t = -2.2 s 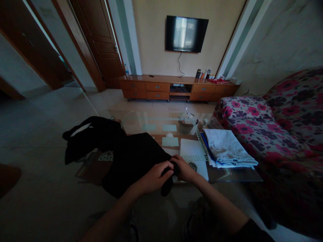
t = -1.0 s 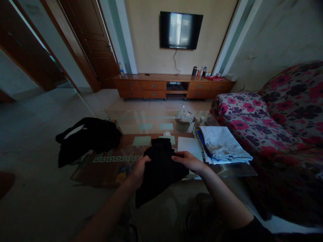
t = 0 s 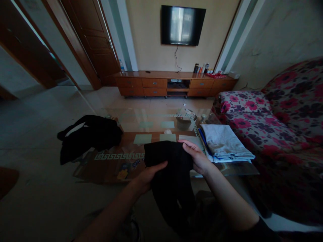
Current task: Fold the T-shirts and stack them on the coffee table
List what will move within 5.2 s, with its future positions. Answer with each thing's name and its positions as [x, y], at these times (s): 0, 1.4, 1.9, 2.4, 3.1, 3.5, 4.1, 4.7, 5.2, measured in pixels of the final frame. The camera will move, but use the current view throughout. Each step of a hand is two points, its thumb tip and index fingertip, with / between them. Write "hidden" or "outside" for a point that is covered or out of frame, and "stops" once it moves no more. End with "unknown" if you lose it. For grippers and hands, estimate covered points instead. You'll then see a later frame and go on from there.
black T-shirt with grey patterned band: [172, 176] [173, 167] [173, 162] [172, 159] [169, 164] [168, 164] [166, 163] [172, 167] [170, 161]
left hand: [166, 162]/[171, 163] [163, 167]/[164, 163] [146, 147]/[149, 145] [142, 144]/[143, 143] [144, 161]/[141, 153] [140, 159]/[141, 161] [151, 151]/[155, 147] [152, 149]/[159, 149] [159, 156]/[158, 148]
right hand: [184, 145]/[178, 142] [190, 139]/[189, 140] [221, 129]/[219, 132] [211, 132]/[212, 128] [190, 147]/[198, 132] unknown

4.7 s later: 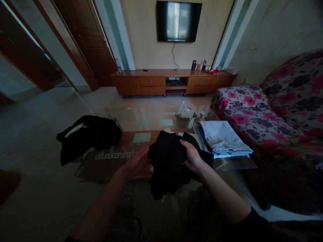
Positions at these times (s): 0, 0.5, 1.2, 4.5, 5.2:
black T-shirt with grey patterned band: [171, 163] [168, 157] [172, 168] [160, 146] [160, 151]
left hand: [150, 147]/[158, 146] [158, 153]/[157, 146] [159, 187]/[168, 177] [127, 110]/[126, 109] [135, 146]/[129, 141]
right hand: [179, 141]/[177, 144] [187, 134]/[184, 134] [182, 171]/[166, 156] [190, 108]/[190, 108] [182, 145]/[185, 137]

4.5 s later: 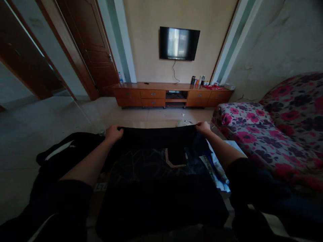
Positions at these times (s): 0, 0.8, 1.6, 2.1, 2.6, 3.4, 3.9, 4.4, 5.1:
black T-shirt with grey patterned band: [161, 175] [161, 181] [159, 190] [158, 186] [158, 187] [160, 188] [158, 187] [156, 179] [158, 183]
left hand: [124, 129]/[124, 127] [131, 175]/[124, 166] [105, 214]/[106, 210] [116, 165]/[115, 164] [113, 163]/[112, 158] [128, 179]/[132, 171] [125, 180]/[125, 163] [125, 178]/[125, 162] [117, 177]/[119, 164]
right hand: [196, 127]/[195, 127] [188, 173]/[191, 162] [197, 206]/[205, 190] [182, 191]/[187, 181] [182, 191]/[187, 179] [182, 191]/[187, 180] [156, 170]/[158, 163] [144, 146]/[149, 136] [142, 149]/[144, 155]

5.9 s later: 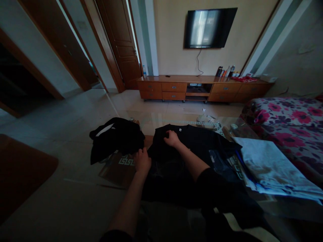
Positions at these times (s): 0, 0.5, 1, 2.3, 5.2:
black T-shirt with grey patterned band: [181, 169] [176, 167] [176, 167] [184, 166] [187, 169]
left hand: [146, 158]/[147, 150] [143, 157]/[144, 151] [139, 152]/[140, 150] [156, 156]/[153, 147] [178, 181]/[180, 168]
right hand: [165, 140]/[167, 134] [157, 126]/[157, 128] [156, 133]/[160, 132] [151, 143]/[151, 135] unknown

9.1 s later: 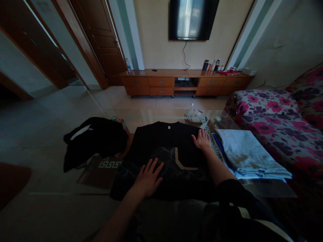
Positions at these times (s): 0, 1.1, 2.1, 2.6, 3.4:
left hand: [161, 178]/[163, 164] [162, 182]/[162, 165] [140, 166]/[139, 154] unknown
right hand: [193, 135]/[201, 130] [194, 145]/[203, 139] [199, 167]/[203, 154] [197, 158]/[200, 147] [200, 157]/[203, 148]

